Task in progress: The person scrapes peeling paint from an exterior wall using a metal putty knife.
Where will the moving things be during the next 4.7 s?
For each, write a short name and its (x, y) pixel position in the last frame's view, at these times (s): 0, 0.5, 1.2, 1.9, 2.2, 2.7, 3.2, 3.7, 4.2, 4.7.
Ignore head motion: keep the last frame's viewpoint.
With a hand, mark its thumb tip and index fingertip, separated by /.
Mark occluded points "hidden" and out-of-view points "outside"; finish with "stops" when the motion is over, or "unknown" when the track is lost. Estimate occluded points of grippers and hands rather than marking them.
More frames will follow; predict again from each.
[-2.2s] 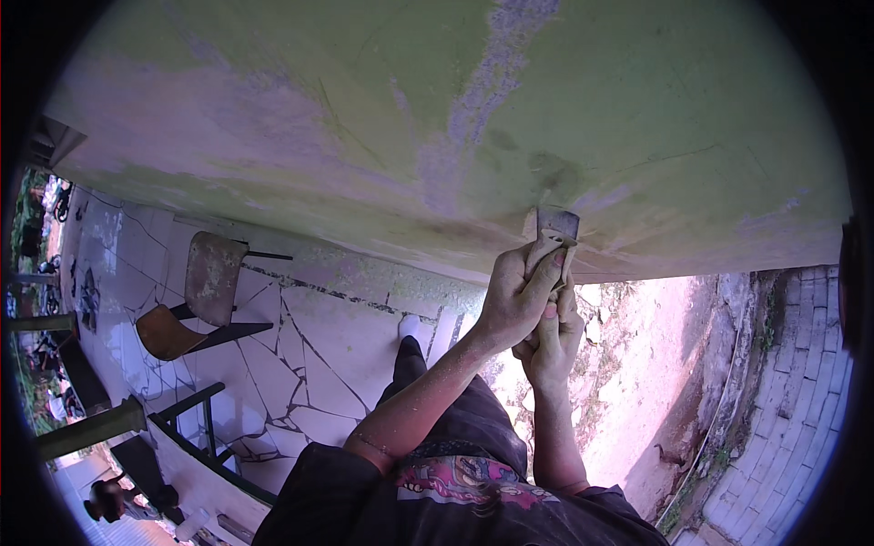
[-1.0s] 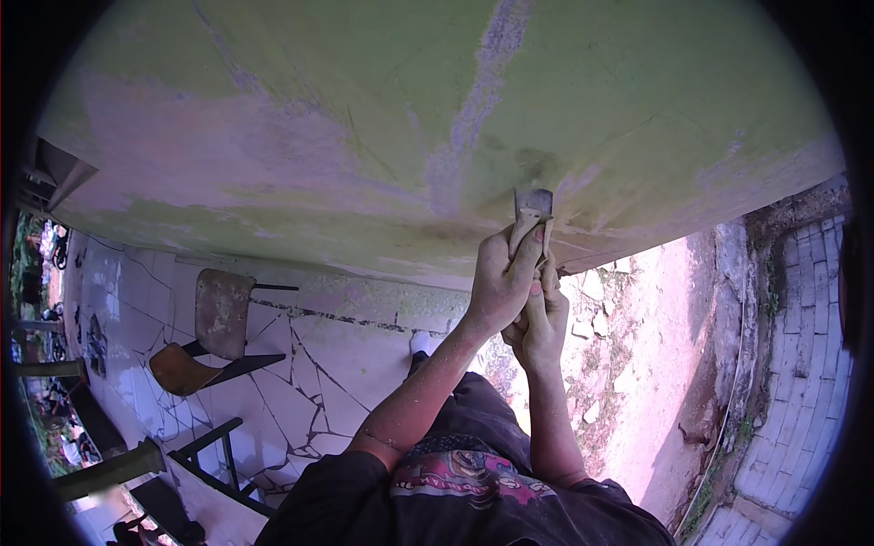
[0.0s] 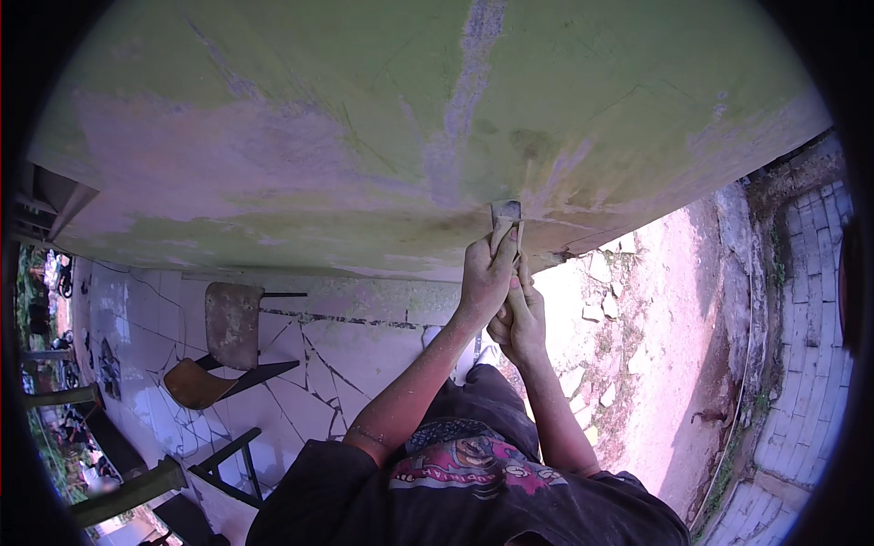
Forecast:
metal putty knife: (507, 216) (515, 210) (517, 204) (536, 214) (537, 204) (533, 206) (526, 222) (522, 197) (509, 208) (505, 215)
left hand: (514, 234)/(518, 256) (524, 228)/(527, 252) (527, 224)/(531, 248) (549, 233)/(556, 255) (545, 225)/(553, 249) (544, 218)/(553, 240) (534, 230)/(544, 255) (532, 218)/(544, 238) (519, 228)/(528, 245) (518, 226)/(529, 236)
right hand: (517, 278)/(509, 252) (521, 272)/(508, 252) (524, 265)/(512, 240) (543, 283)/(526, 287) (544, 274)/(533, 291) (545, 268)/(535, 287) (542, 277)/(532, 293) (536, 270)/(525, 285) (526, 272)/(509, 266) (529, 267)/(512, 274)

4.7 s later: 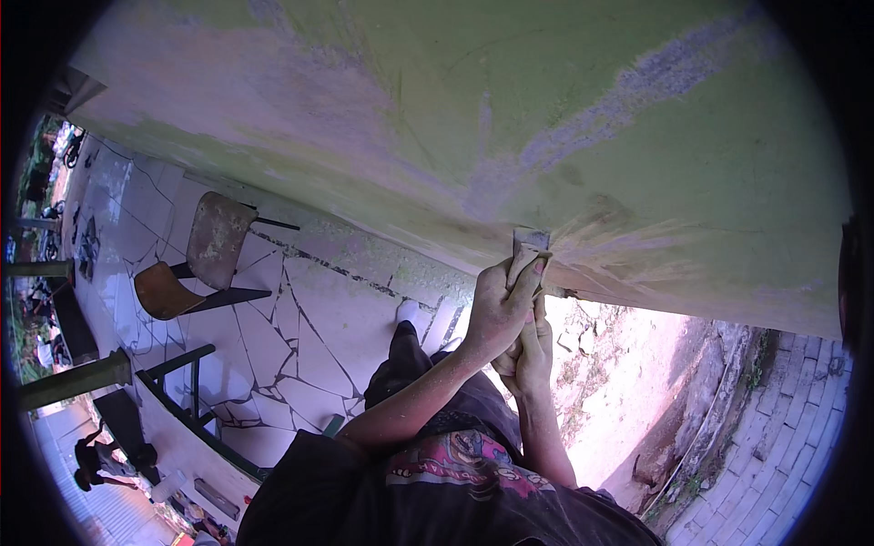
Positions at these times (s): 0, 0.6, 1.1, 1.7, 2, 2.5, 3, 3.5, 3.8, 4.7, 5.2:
metal putty knife: (531, 244) (543, 258) (559, 251) (553, 251) (549, 250) (549, 242) (572, 227) (560, 236) (569, 223) (585, 207) (576, 221)
left hand: (541, 264)/(548, 277) (552, 274)/(548, 303) (563, 267)/(558, 297) (559, 270)/(554, 299) (556, 269)/(550, 300) (557, 266)/(551, 301) (569, 262)/(562, 295) (569, 265)/(557, 303) (572, 254)/(560, 292) (584, 243)/(575, 277) (583, 253)/(571, 286)
right hand: (535, 307)/(515, 306) (529, 319)/(516, 322) (535, 319)/(521, 332) (530, 324)/(515, 332) (528, 320)/(510, 324) (527, 319)/(508, 321) (531, 315)/(515, 303) (531, 318)/(511, 310) (533, 313)/(520, 293) (543, 304)/(523, 289) (534, 310)/(540, 278)

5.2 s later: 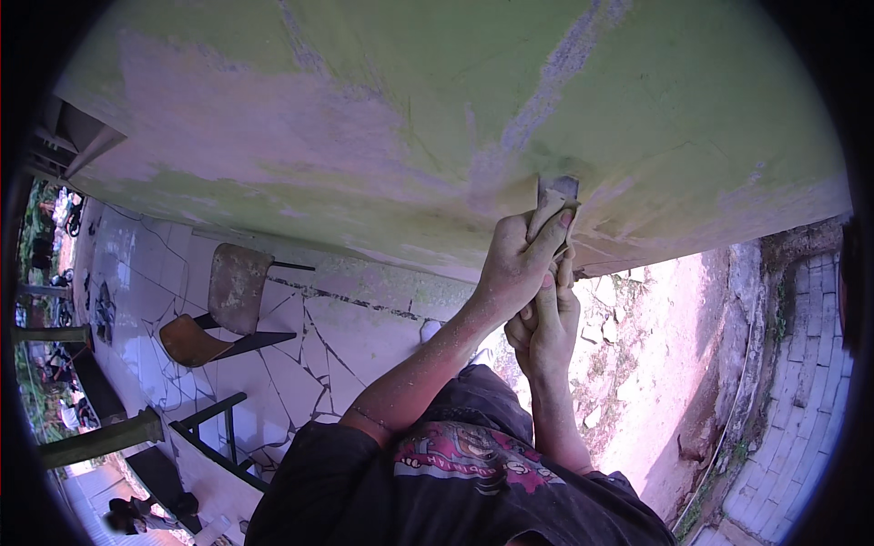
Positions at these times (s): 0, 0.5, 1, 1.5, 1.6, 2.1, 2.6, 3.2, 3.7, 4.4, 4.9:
metal putty knife: (559, 192) (551, 207) (539, 222) (534, 223) (533, 227) (537, 224) (539, 195) (544, 205) (545, 217) (548, 221) (538, 226)
left hand: (569, 214)/(568, 246) (563, 223)/(564, 253) (544, 240)/(555, 267) (537, 240)/(549, 276) (538, 243)/(549, 276) (545, 240)/(549, 265) (546, 218)/(555, 246) (551, 224)/(557, 254) (560, 227)/(568, 247) (557, 228)/(563, 266) (554, 242)/(561, 267)
right hand: (543, 274)/(542, 251) (544, 277)/(544, 249) (562, 295)/(526, 300) (556, 288)/(516, 312) (552, 292)/(517, 302) (542, 295)/(533, 257) (556, 266)/(530, 284) (552, 280)/(527, 295) (561, 284)/(534, 267) (556, 299)/(534, 295) (566, 283)/(535, 302)

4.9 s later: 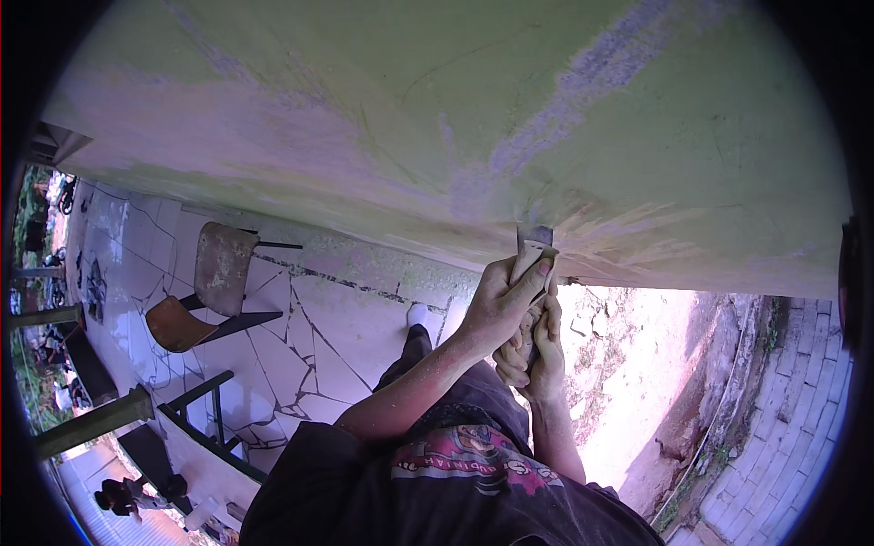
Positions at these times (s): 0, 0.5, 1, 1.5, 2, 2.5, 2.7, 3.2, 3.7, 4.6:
metal putty knife: (535, 240) (538, 245) (539, 250) (521, 239) (541, 186) (535, 237) (577, 212) (549, 240) (609, 236) (592, 252)
left hand: (551, 265)/(555, 291) (541, 270)/(550, 274) (539, 275)/(546, 287) (522, 264)/(527, 281) (541, 231)/(551, 248) (538, 259)/(543, 260) (579, 253)/(585, 259) (566, 265)/(565, 269) (609, 273)/(611, 273) (600, 279)/(604, 286)
right hand: (560, 306)/(523, 322) (558, 305)/(523, 339) (552, 316)/(528, 287) (538, 304)/(509, 297) (559, 272)/(519, 291) (545, 295)/(514, 273) (574, 289)/(528, 274) (547, 307)/(532, 269) (580, 316)/(566, 269) (596, 327)/(574, 280)

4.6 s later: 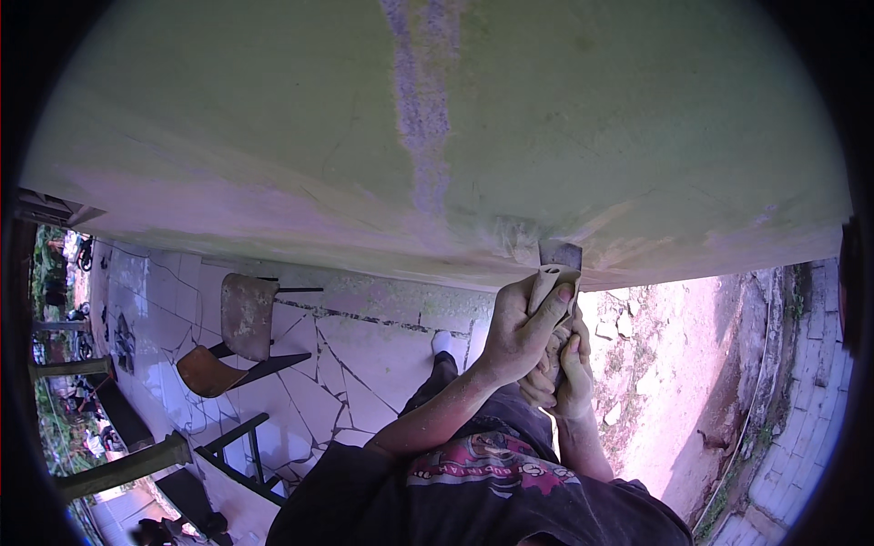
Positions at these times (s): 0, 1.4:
metal putty knife: (561, 261) (529, 265)
left hand: (567, 286)/(577, 292) (531, 284)/(535, 290)
right hand: (578, 333)/(554, 290) (557, 332)/(526, 358)

